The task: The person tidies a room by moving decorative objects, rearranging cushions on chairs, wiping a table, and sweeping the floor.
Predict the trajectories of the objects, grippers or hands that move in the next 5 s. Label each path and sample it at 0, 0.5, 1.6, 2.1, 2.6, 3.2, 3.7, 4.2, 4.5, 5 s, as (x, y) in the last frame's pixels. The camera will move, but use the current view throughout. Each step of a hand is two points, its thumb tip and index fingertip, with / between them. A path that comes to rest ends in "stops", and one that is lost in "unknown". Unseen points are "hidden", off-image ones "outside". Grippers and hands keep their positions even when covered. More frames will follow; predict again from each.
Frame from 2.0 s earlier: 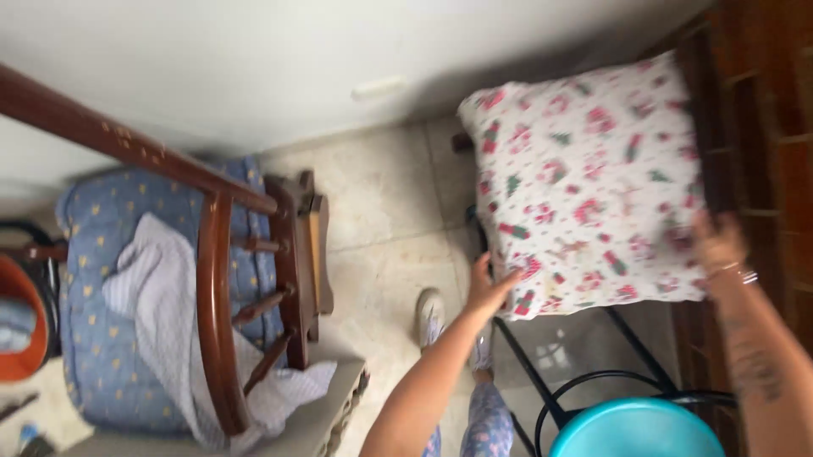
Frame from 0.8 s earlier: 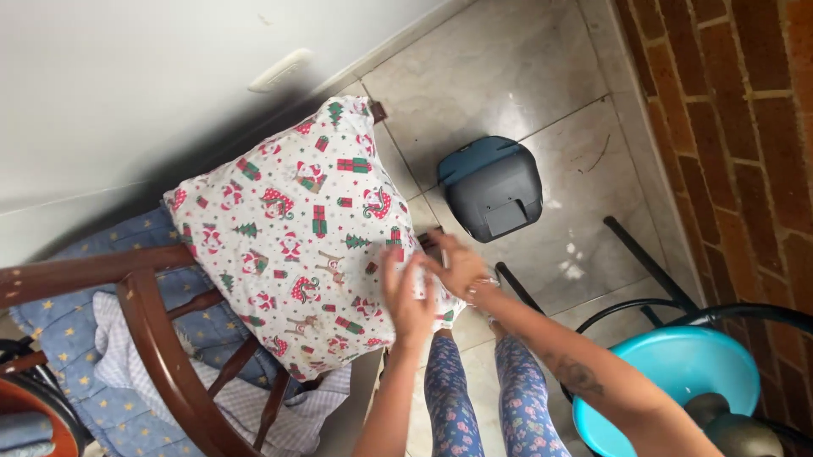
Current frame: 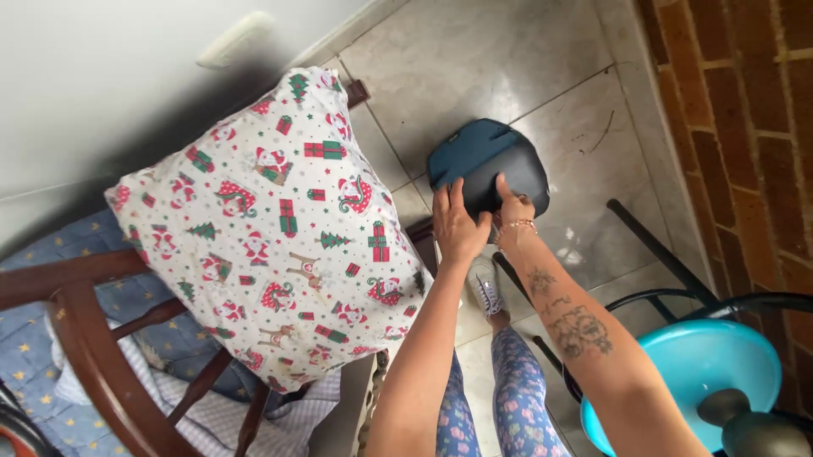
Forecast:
black and blue speaker: (488, 171) (571, 335) (233, 271) (206, 266) (202, 284) stops
left hand: (486, 213)/(462, 178) (452, 440)/(442, 405) outside/(77, 444) outside outside outside outside outside outside outside
right hand: (499, 175)/(519, 193) (541, 397)/(575, 358) (135, 335)/(210, 242) outside/(60, 282) outside outside outside outside outside outside

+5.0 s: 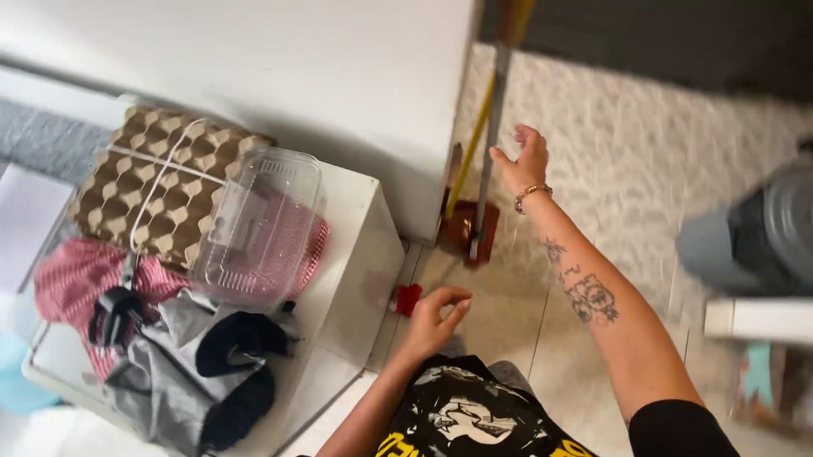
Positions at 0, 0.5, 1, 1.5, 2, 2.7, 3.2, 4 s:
broom with red bristles and gray and wood handle: (493, 121) (492, 147) outside outside outside outside outside outside
left hand: (469, 302)/(471, 295) (498, 240)/(466, 230) outside outside outside outside outside outside
right hand: (493, 151)/(518, 130) (469, 167)/(483, 178) outside outside outside outside outside outside

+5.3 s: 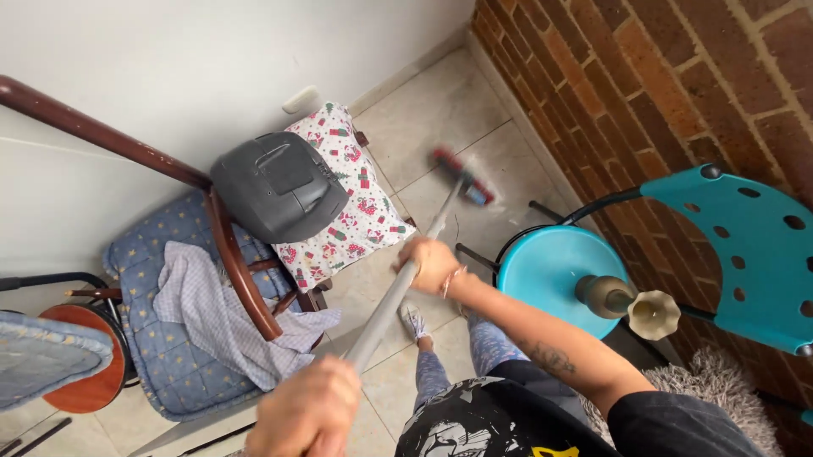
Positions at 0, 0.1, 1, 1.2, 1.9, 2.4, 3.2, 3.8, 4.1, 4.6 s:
broom with red bristles and gray and wood handle: (404, 279) (428, 243) (410, 174) (376, 167) (385, 269) (378, 230) (383, 188) (409, 173) (390, 188) (376, 193)
left hand: (355, 385)/(352, 400) (375, 326)/(379, 332) (385, 216)/(388, 236) (341, 194)/(345, 225) (352, 327)/(372, 364) (371, 296)/(382, 313) (392, 240)/(380, 275) (379, 259)/(383, 275) (297, 221)/(305, 246) (298, 260)/(308, 279)
right hand: (398, 270)/(406, 266) (423, 233)/(427, 232) (421, 171)/(415, 161) (385, 166)/(387, 160) (399, 273)/(404, 269) (381, 227)/(389, 223) (377, 182)/(383, 181) (416, 171)/(418, 172) (407, 189)/(403, 181) (402, 184)/(399, 180)

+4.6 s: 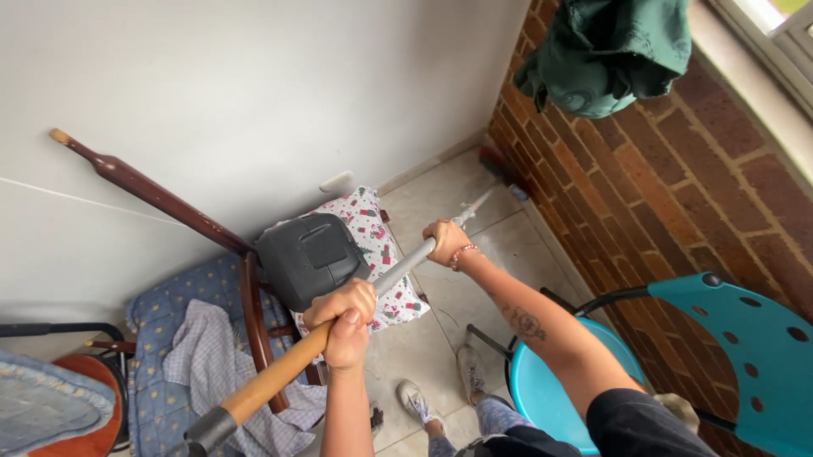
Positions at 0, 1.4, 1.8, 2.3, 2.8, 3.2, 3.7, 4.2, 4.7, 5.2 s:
broom with red bristles and gray and wood handle: (413, 258) (432, 317) (417, 440) (421, 448) (417, 390) (486, 321) (431, 385) (490, 348) outside outside
left hand: (354, 310)/(357, 329) (458, 433)/(423, 443) outside outside outside (500, 387)/(501, 400) outside (516, 437)/(485, 456) outside outside
right hand: (431, 252)/(428, 248) (406, 285)/(421, 305) (390, 382)/(406, 403) (395, 357)/(412, 378) (393, 348)/(401, 352) (472, 297)/(468, 293) (403, 357)/(421, 364) (467, 300)/(477, 313) (394, 414)/(414, 430) outside

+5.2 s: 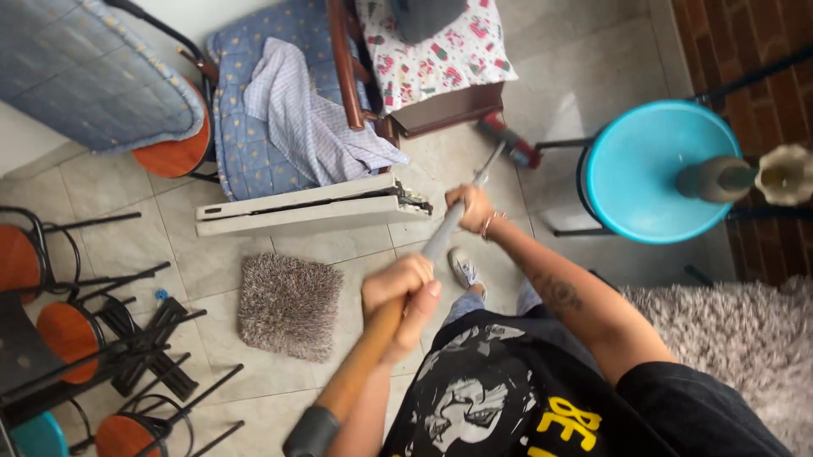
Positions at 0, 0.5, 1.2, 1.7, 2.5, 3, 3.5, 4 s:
broom with red bristles and gray and wood handle: (447, 225) (451, 282) (494, 293) (450, 405) outside outside (383, 411) outside
left hand: (423, 280)/(410, 303) (467, 423)/(469, 416) (523, 428)/(530, 436) outside outside outside outside outside
right hand: (449, 214)/(455, 212) (443, 264)/(455, 257) (493, 271)/(493, 267) (452, 363)/(453, 361) (338, 443)/(349, 439) (331, 399)/(339, 400) (420, 362)/(422, 339) (365, 401)/(362, 384)

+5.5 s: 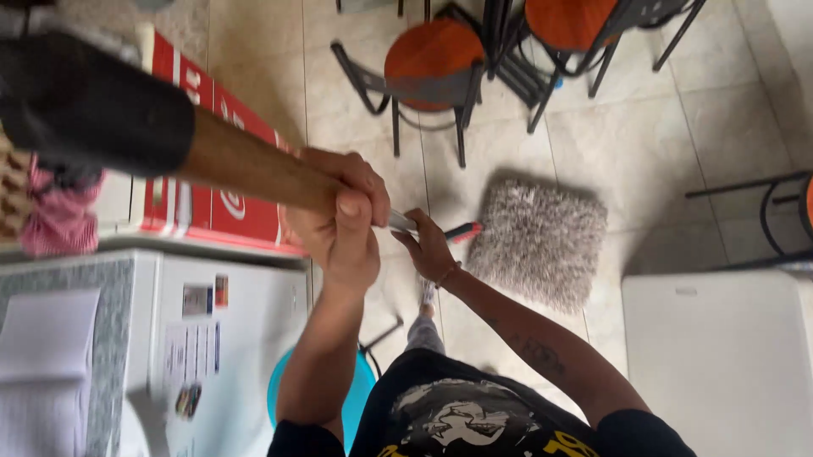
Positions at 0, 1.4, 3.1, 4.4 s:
broom with red bristles and gray and wood handle: (398, 221) outside hidden (704, 208)
left hand: (351, 191)/(376, 192) outside (616, 250)/(619, 248) (782, 368)/(785, 370)
right hand: (393, 226)/(402, 215) (508, 68)/(528, 63) (517, 317)/(518, 327) outside

